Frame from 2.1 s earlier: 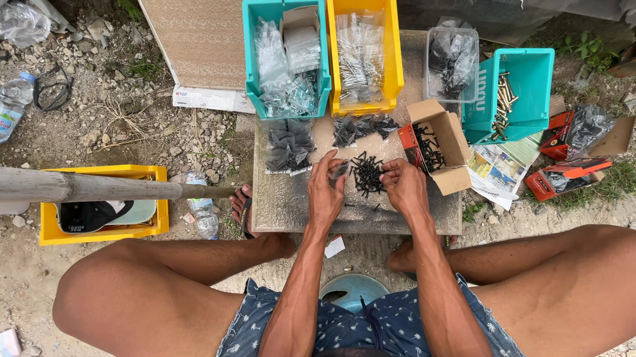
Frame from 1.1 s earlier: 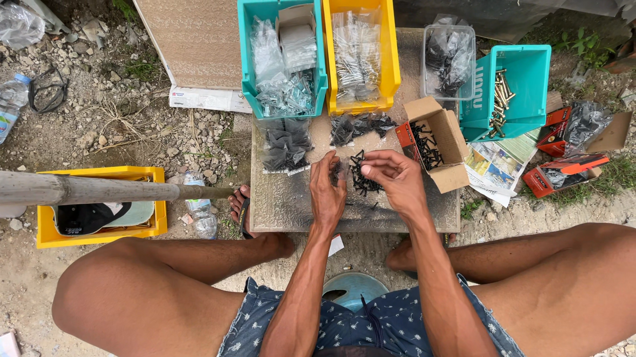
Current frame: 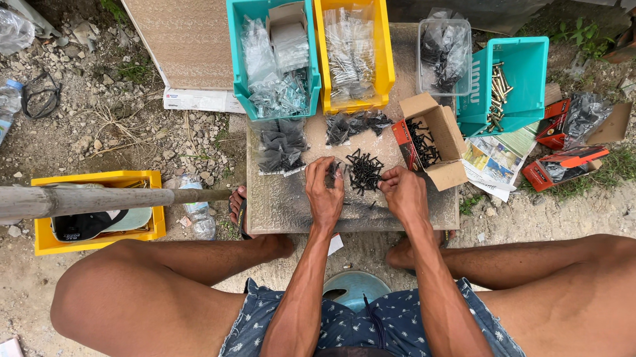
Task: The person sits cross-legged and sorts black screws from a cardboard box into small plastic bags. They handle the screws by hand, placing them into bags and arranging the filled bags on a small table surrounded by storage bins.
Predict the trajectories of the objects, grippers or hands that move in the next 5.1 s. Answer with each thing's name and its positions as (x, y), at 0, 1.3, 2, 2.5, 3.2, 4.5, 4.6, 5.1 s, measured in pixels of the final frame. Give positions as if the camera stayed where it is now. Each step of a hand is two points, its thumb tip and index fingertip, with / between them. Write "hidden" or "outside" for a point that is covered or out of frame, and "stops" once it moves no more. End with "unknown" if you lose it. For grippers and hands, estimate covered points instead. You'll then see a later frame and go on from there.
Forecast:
right hand: (380, 188)/(382, 183) (369, 175)/(369, 163) (394, 185)/(391, 181) (390, 188)/(388, 186) (357, 178)/(355, 170) (383, 177)/(386, 171) (381, 176)/(384, 170) (363, 178)/(365, 169)

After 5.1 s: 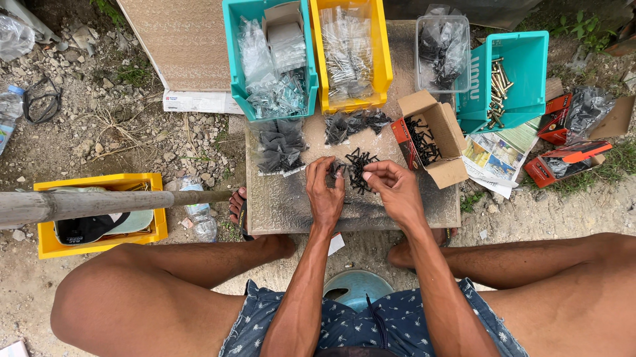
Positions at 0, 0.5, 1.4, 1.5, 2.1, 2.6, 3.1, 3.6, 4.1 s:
right hand: (362, 176)/(364, 168) (352, 207)/(350, 204) (375, 179)/(372, 171) (380, 181)/(379, 174) (374, 194)/(377, 182) (377, 189)/(374, 180) (353, 177)/(354, 160) (356, 174)/(352, 162) (365, 166)/(370, 156)

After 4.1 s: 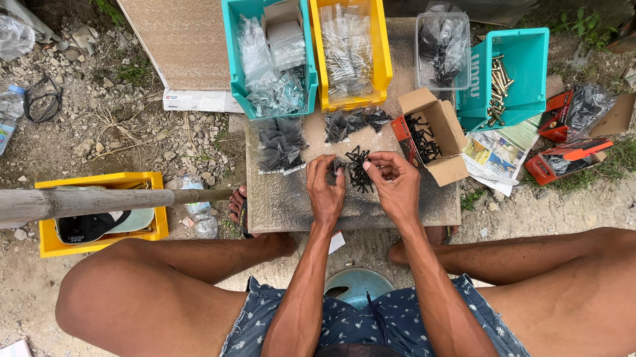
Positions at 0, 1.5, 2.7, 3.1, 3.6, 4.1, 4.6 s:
right hand: (365, 164)/(369, 154) (368, 192)/(366, 184) (374, 187)/(374, 179) (366, 196)/(368, 190) (373, 181)/(372, 177) (365, 169)/(362, 165) (377, 179)/(376, 174)

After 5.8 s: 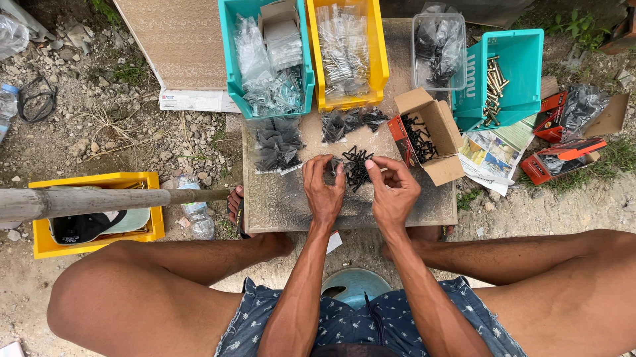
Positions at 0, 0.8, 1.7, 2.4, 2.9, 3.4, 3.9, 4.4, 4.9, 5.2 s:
right hand: (369, 162)/(375, 157) (374, 185)/(378, 176) (375, 172)/(376, 166) (380, 176)/(381, 169) (374, 193)/(374, 189) (364, 170)/(365, 169) (388, 172)/(387, 165) (379, 182)/(378, 173) (357, 175)/(358, 165) (376, 171)/(376, 159)

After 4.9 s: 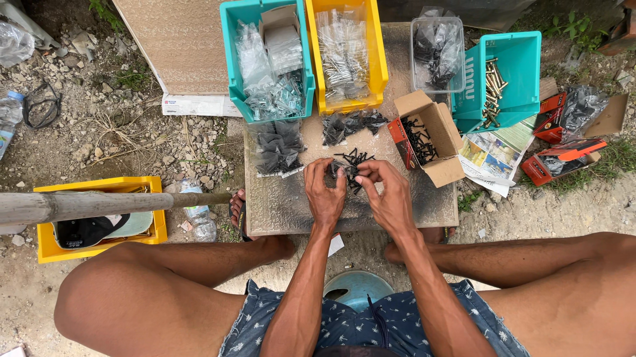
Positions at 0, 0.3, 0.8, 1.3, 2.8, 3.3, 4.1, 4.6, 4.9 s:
right hand: (357, 177)/(358, 167) (376, 172)/(376, 160) (379, 181)/(379, 177) (357, 174)/(354, 168) (375, 184)/(372, 181) (366, 173)/(369, 168) (378, 186)/(376, 179) (386, 182)/(385, 177) (388, 179)/(387, 175)

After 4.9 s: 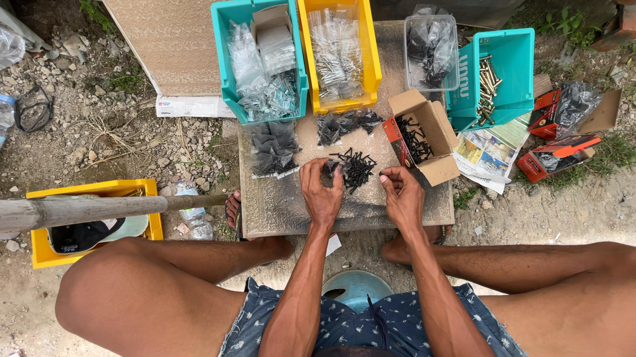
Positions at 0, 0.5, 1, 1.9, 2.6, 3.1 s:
right hand: (383, 178)/(382, 174) (359, 169)/(355, 162) (372, 184)/(376, 174) (379, 170)/(378, 166) (373, 175)/(375, 168) (359, 182)/(369, 176)

